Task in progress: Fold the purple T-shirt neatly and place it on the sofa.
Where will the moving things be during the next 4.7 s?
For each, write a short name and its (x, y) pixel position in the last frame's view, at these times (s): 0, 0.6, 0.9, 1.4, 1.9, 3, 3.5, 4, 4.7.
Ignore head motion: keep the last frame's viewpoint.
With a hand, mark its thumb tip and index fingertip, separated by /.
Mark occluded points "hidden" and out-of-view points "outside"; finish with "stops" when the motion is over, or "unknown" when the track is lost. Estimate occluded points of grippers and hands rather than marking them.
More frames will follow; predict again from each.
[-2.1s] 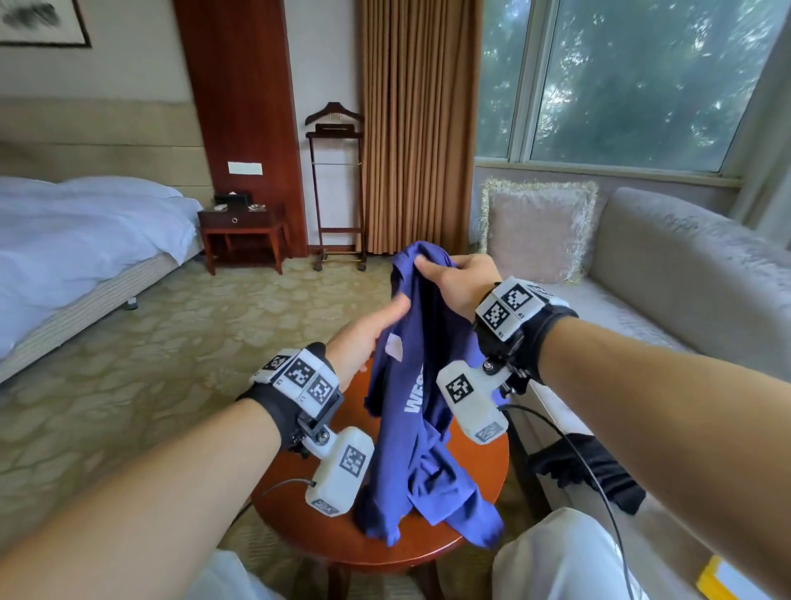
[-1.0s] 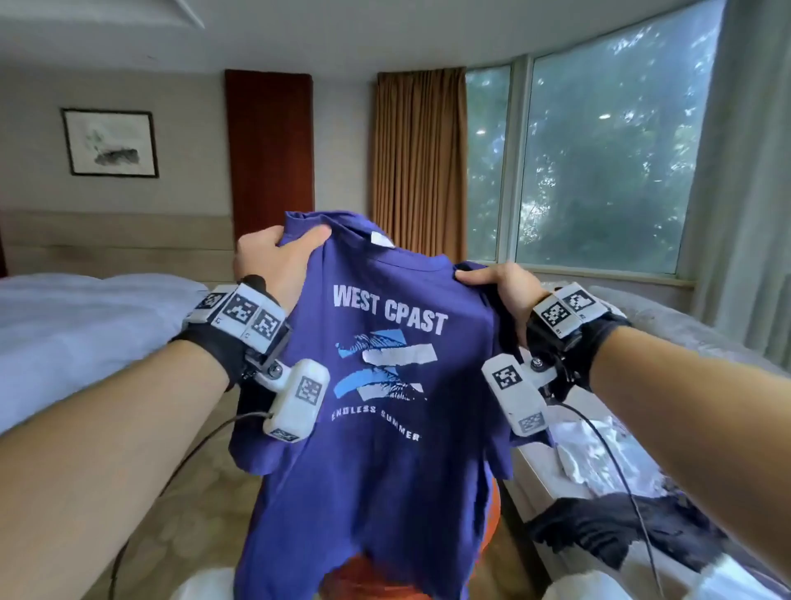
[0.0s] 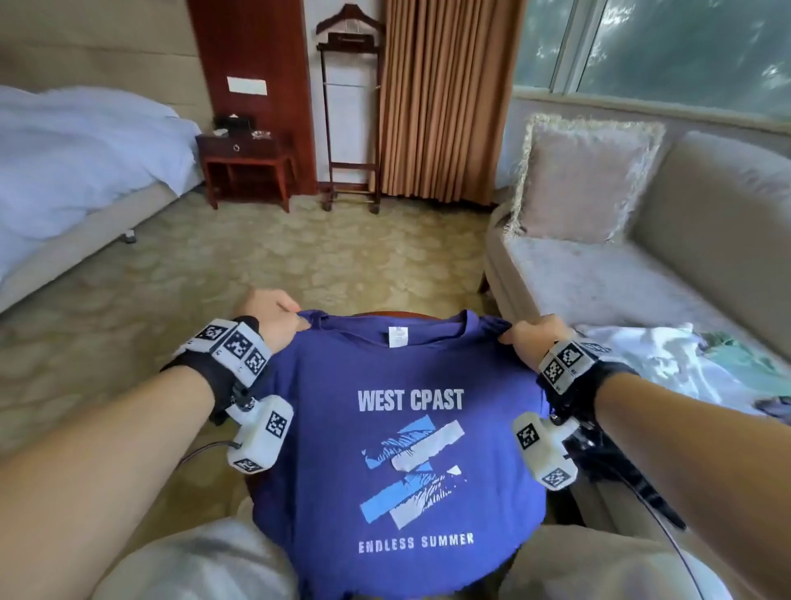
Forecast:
purple printed T-shirt: (408, 460) (394, 435) (390, 431) (404, 442) (416, 443) (411, 435) (391, 445) (365, 456) (358, 456)
left hand: (305, 328)/(302, 324) (328, 331)/(301, 337) (339, 328)/(302, 333) (424, 376)/(402, 361) (433, 405)/(407, 377) (475, 406)/(458, 349) (327, 361)/(284, 352) (256, 375)/(256, 386) (262, 382)/(272, 392)
right hand: (508, 338)/(520, 341) (454, 343)/(461, 343) (447, 336)/(469, 334) (504, 388)/(521, 393) (544, 359)/(553, 363) (486, 356)/(485, 334) (407, 378)/(414, 362) (317, 409)/(334, 372) (315, 414)/(334, 376)

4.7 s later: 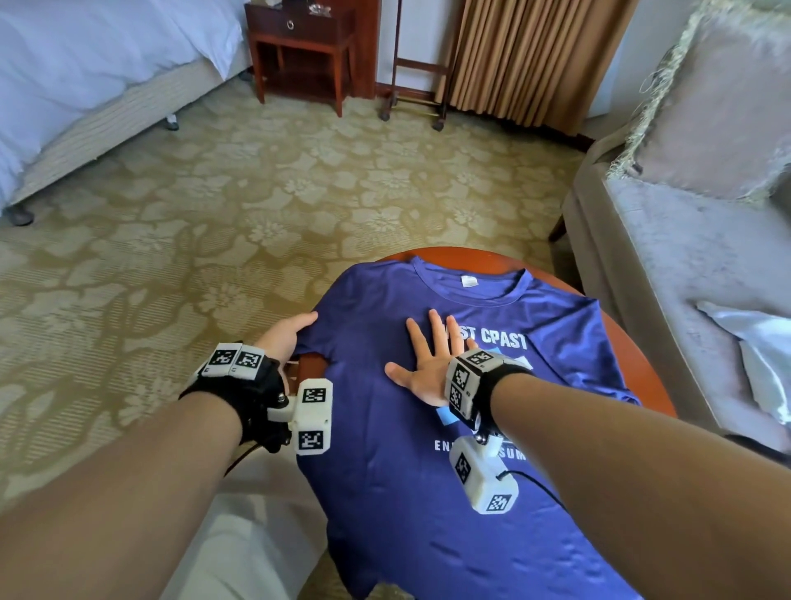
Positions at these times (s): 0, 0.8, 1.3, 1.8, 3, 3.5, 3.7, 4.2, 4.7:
purple printed T-shirt: (433, 427) (433, 424) (464, 423) (479, 409) (481, 358) (501, 486) (488, 482) (480, 487) (479, 481)
left hand: (322, 317)/(333, 330) (368, 278)/(359, 266) (392, 294)/(397, 290) (394, 276)/(392, 264) (394, 218)/(402, 207) (372, 335)/(392, 327) (379, 433)/(379, 406) (386, 392)/(406, 404) (367, 378)/(369, 379)
right hand: (386, 368)/(409, 322) (385, 367)/(408, 322) (488, 323)/(482, 331) (590, 306)/(603, 288) (628, 250)/(610, 245) (693, 376)/(667, 364) (647, 452)/(630, 437) (597, 450)/(578, 437) (629, 429)/(632, 432)

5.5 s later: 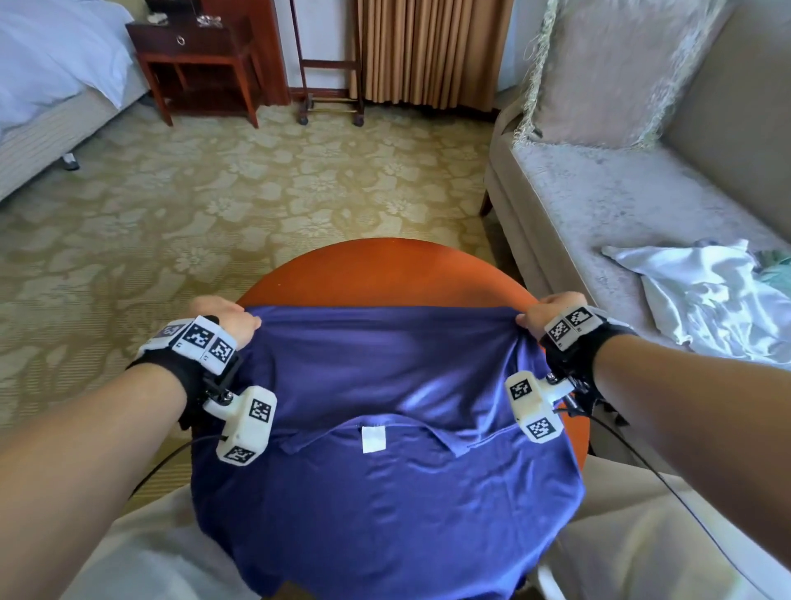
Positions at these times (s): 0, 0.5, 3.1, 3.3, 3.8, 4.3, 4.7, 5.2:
purple printed T-shirt: (386, 433) (385, 447) (369, 497) (370, 465) (378, 380) (379, 371) (387, 372) (371, 365)
left hand: (259, 320)/(243, 317) (319, 374)/(289, 345) (85, 473)/(65, 488) (115, 399)/(83, 426) (201, 298)/(194, 298) (234, 280)/(226, 291) (314, 356)/(303, 330) (340, 405)/(310, 361)
right hand: (508, 320)/(526, 319) (452, 375)/(498, 317) (637, 392)/(636, 460) (608, 385)/(614, 395) (550, 297)/(548, 291) (504, 285)/(505, 281) (454, 353)/(479, 359) (473, 365)/(479, 328)

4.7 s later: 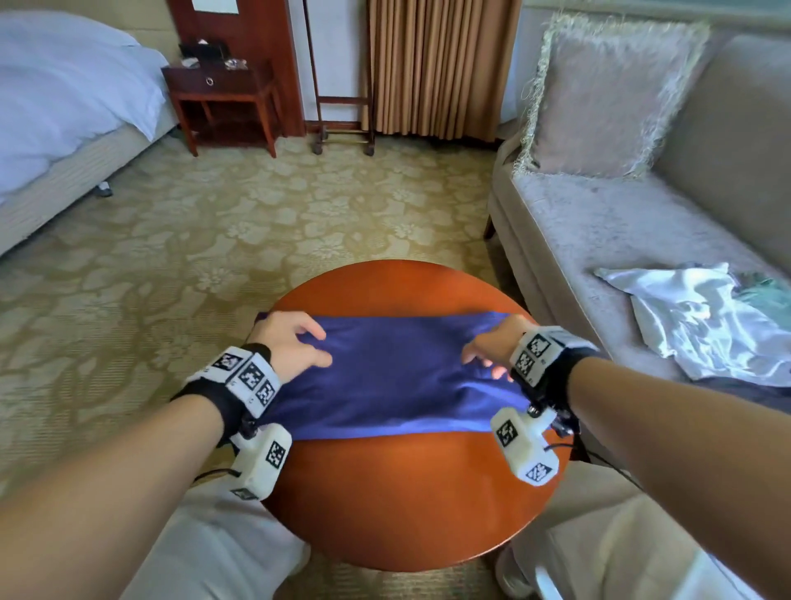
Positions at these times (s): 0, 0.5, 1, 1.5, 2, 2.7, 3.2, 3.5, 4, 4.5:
purple printed T-shirt: (395, 375) (382, 370) (400, 376) (431, 403) (451, 438) (453, 493) (460, 563) (464, 536) (446, 482) (440, 425)
left hand: (334, 360)/(324, 337) (355, 403)/(328, 366) (337, 421)/(303, 389) (408, 496)/(344, 440) (427, 526)/(370, 506) (385, 522)/(375, 478) (353, 578)/(360, 494) (362, 476)/(359, 461) (377, 436)/(357, 419) (396, 352)/(374, 360)
right hand: (454, 358)/(476, 364) (471, 371)/(478, 339) (400, 439)/(425, 389) (476, 442)/(536, 410) (494, 545)/(508, 551) (521, 559)/(524, 551) outside/(547, 587) (590, 532)/(576, 519) (518, 443)/(522, 438) (500, 360)/(498, 374)

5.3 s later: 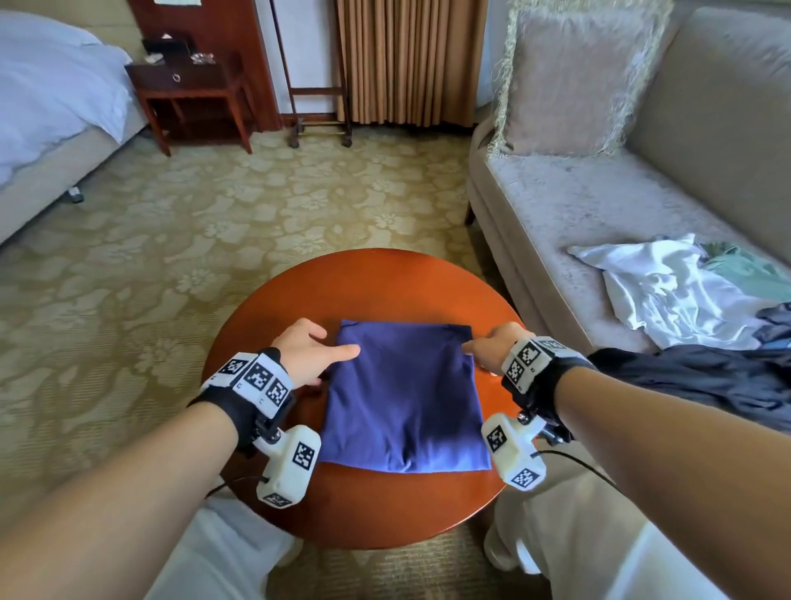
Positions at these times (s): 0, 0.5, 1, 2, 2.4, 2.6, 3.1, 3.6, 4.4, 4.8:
purple printed T-shirt: (404, 396) (404, 405) (406, 423) (402, 414) (412, 420) (413, 430) (413, 446) (412, 439) (406, 392) (405, 394)
left hand: (356, 350)/(328, 337) (350, 441)/(322, 408) (346, 474)/(320, 441) (386, 436)/(378, 362) (381, 469)/(334, 399) (370, 476)/(321, 438) (362, 487)/(316, 451) (350, 492)/(342, 443) (337, 364)/(323, 391) (343, 362)/(330, 389)
right hand: (466, 351)/(479, 363) (457, 422)/(485, 421) (486, 455)/(497, 439) (405, 427)/(438, 366) (456, 445)/(506, 406) (480, 474)/(525, 457) (488, 479)/(497, 462) (488, 486)/(475, 450) (475, 368)/(474, 372) (473, 375)/(484, 388)

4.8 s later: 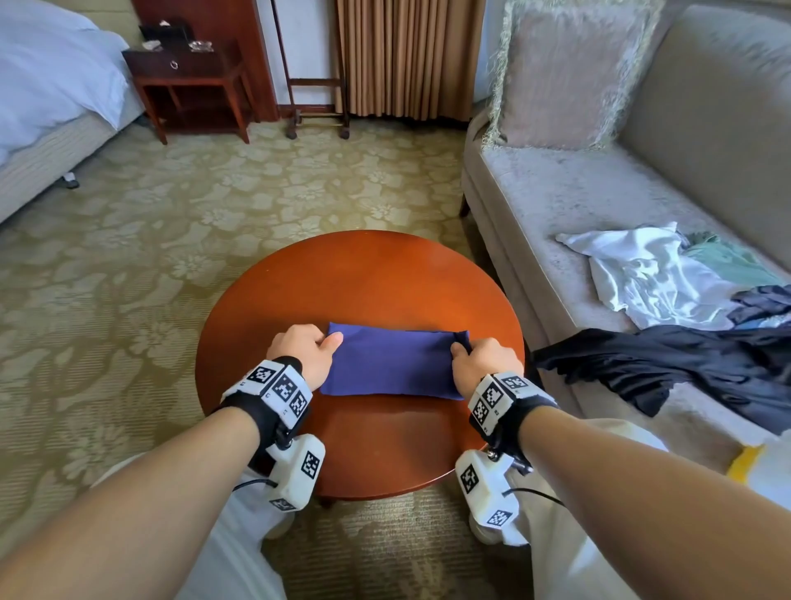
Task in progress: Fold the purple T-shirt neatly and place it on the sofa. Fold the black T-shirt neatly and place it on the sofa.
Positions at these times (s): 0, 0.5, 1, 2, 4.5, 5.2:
purple printed T-shirt: (394, 361) (401, 362) (402, 365) (633, 395) outside outside
black T-shirt: (680, 367) (680, 367) (680, 367) (680, 367) (776, 375) outside
left hand: (335, 330)/(323, 355) (389, 341)/(376, 312) (380, 354)/(370, 328) (596, 363)/(565, 355) (784, 394)/(782, 375) outside
right hand: (459, 344)/(469, 358) (411, 351)/(431, 314) (431, 356)/(435, 329) (690, 398)/(707, 393) outside outside

